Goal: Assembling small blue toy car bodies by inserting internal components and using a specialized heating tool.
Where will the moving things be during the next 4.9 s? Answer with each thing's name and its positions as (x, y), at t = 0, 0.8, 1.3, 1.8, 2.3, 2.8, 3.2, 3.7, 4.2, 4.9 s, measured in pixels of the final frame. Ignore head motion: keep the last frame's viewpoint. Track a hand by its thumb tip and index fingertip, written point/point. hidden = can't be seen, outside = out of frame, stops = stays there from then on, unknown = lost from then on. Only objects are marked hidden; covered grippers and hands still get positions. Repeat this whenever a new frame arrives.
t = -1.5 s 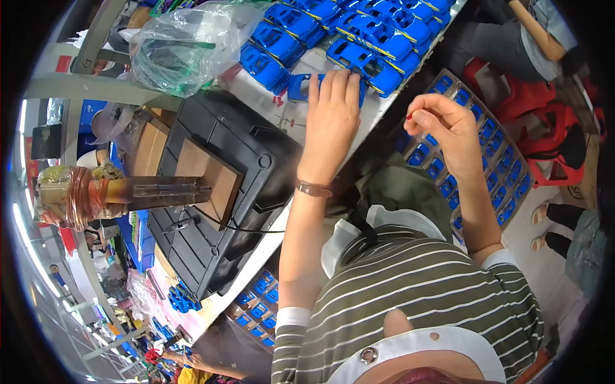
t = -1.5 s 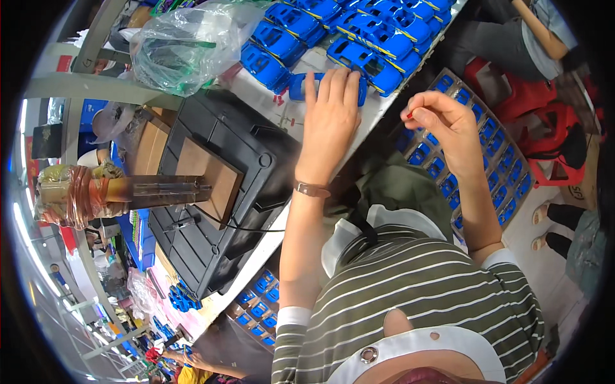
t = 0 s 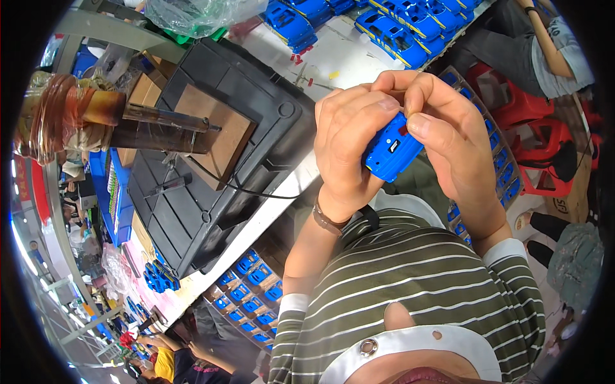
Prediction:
blue toy car body: (394, 147) (379, 163) (337, 176) (272, 205) (279, 175) (264, 158) (250, 157) (252, 159) (244, 158) (244, 155)
small red plastic insert: (403, 130) (375, 134) (356, 138) hidden hidden hidden hidden hidden hidden hidden
left hand: (395, 124)/(382, 103) (405, 150)/(388, 137) (364, 153)/(341, 139) (253, 188)/(229, 175) (217, 173)/(250, 134) (209, 169)/(248, 128) (202, 174)/(246, 129) (200, 173)/(252, 129) (197, 182)/(233, 131) (196, 185)/(231, 130)
right hand: (414, 123)/(408, 113) (408, 130)/(400, 122) (382, 161)/(364, 120) (340, 238)/(310, 176) (321, 211)/(302, 135) (295, 201)/(264, 116) (297, 206)/(268, 115) (311, 214)/(278, 117) (301, 217)/(280, 122) (306, 222)/(268, 119)

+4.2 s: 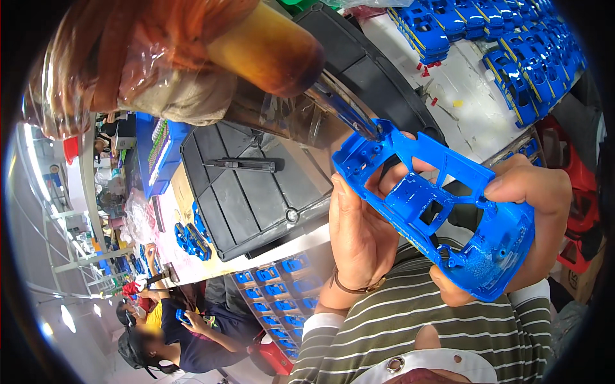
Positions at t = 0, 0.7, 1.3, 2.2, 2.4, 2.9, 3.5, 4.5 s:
blue toy car body: (435, 206) (435, 205) (435, 205) (433, 197) (439, 201) (426, 266) (176, 274) hidden
blue toy car body: (511, 86) (511, 86) (511, 86) (511, 86) (511, 86) hidden hidden (470, 184)
left hand: (326, 192)/(375, 140) (323, 195)/(374, 138) (328, 192)/(376, 139) (339, 169)/(387, 127) (351, 167)/(400, 128) (345, 209)/(397, 197) (188, 273)/(182, 276) (416, 297)/(406, 184)
right hand: (438, 265)/(486, 185) (436, 268)/(489, 185) (439, 266)/(494, 182) (433, 252)/(480, 176) (431, 248)/(487, 187) (449, 298)/(472, 264) (442, 272)/(449, 242) (492, 215)/(495, 199)

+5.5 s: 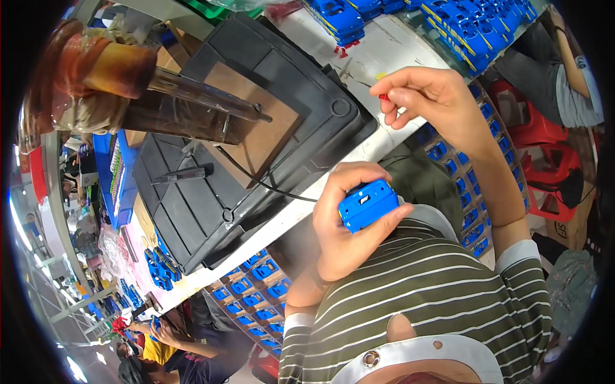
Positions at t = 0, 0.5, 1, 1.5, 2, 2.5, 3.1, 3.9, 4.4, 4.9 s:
blue toy car body: (368, 204) (379, 191) (388, 200) (380, 205) (344, 207) (354, 163) (325, 162) (319, 172) stops
small red plastic insert: (383, 97) (404, 132) (403, 183) (393, 186) hidden hidden hidden hidden hidden hidden
left hand: (409, 209)/(381, 174) (420, 203)/(383, 161) (415, 197)/(388, 165) (415, 204)/(384, 169) (323, 178)/(330, 159) (259, 148)/(308, 120) (230, 153)/(283, 120) (235, 152)/(288, 121) (222, 149)/(280, 114) (226, 147)/(282, 117)
right hand: (393, 91)/(376, 91) (414, 132)/(407, 128) (412, 182)/(410, 174) (398, 186)/(411, 168) (372, 234)/(365, 202) (369, 215)/(393, 85) (351, 222)/(337, 63) (358, 255)/(313, 70) (360, 252)/(298, 75) (359, 254)/(294, 70)

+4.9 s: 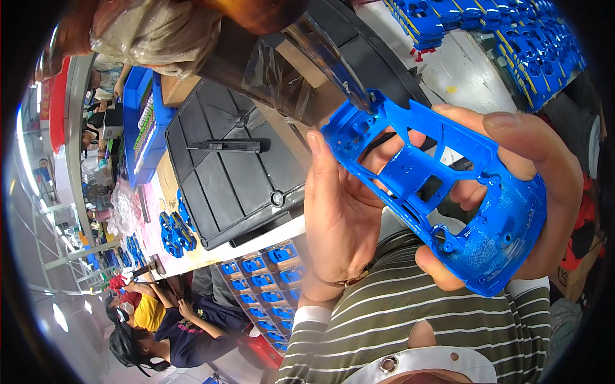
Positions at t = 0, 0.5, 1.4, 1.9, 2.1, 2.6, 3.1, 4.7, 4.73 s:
blue toy car body: (434, 189) (435, 191) (435, 191) (431, 165) (450, 178) (277, 272) (172, 250) hidden hidden
blue toy car body: (523, 71) (523, 71) (523, 71) (523, 71) (523, 71) hidden hidden (372, 227) (371, 228)
left hand: (307, 129)/(371, 111) (303, 132)/(367, 109) (303, 134)/(371, 109) (315, 130)/(375, 108) (334, 137)/(393, 122) (232, 305)/(243, 271) (181, 254)/(169, 250) (400, 261)/(380, 212) (396, 261)/(375, 212)
right hand: (431, 269)/(490, 99) (433, 277)/(452, 132) (439, 292)/(403, 158) (430, 227)/(463, 85) (437, 228)/(486, 123) (436, 310)/(445, 286) (497, 168)/(507, 147) (442, 46)/(437, 37) (441, 45)/(436, 36)

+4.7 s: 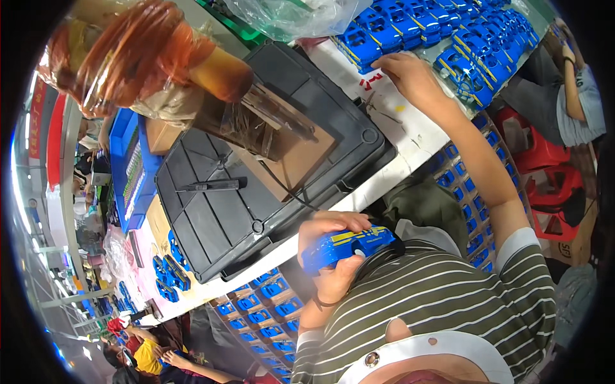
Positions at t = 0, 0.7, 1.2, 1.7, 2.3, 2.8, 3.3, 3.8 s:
blue toy car body: (348, 247) (377, 232) (396, 211) (401, 202) (406, 213) (392, 220) (365, 201) (359, 187)
small red plastic insert: hidden (386, 87) (407, 101) (422, 171) (415, 196) hidden hidden hidden
left hand: (360, 260)/(337, 224) (392, 243)/(385, 204) (416, 221)/(396, 185) (422, 206)/(398, 173) (427, 210)/(404, 184) (416, 222)/(399, 194) (301, 171)/(325, 153) (269, 177)/(312, 141)
right hand: (385, 71)/(379, 64) (395, 86)/(392, 81) (416, 102)/(408, 98) (428, 166)/(423, 162) (419, 194)/(416, 180) (420, 214)/(409, 176) (395, 237)/(394, 190) (386, 250)/(385, 153)

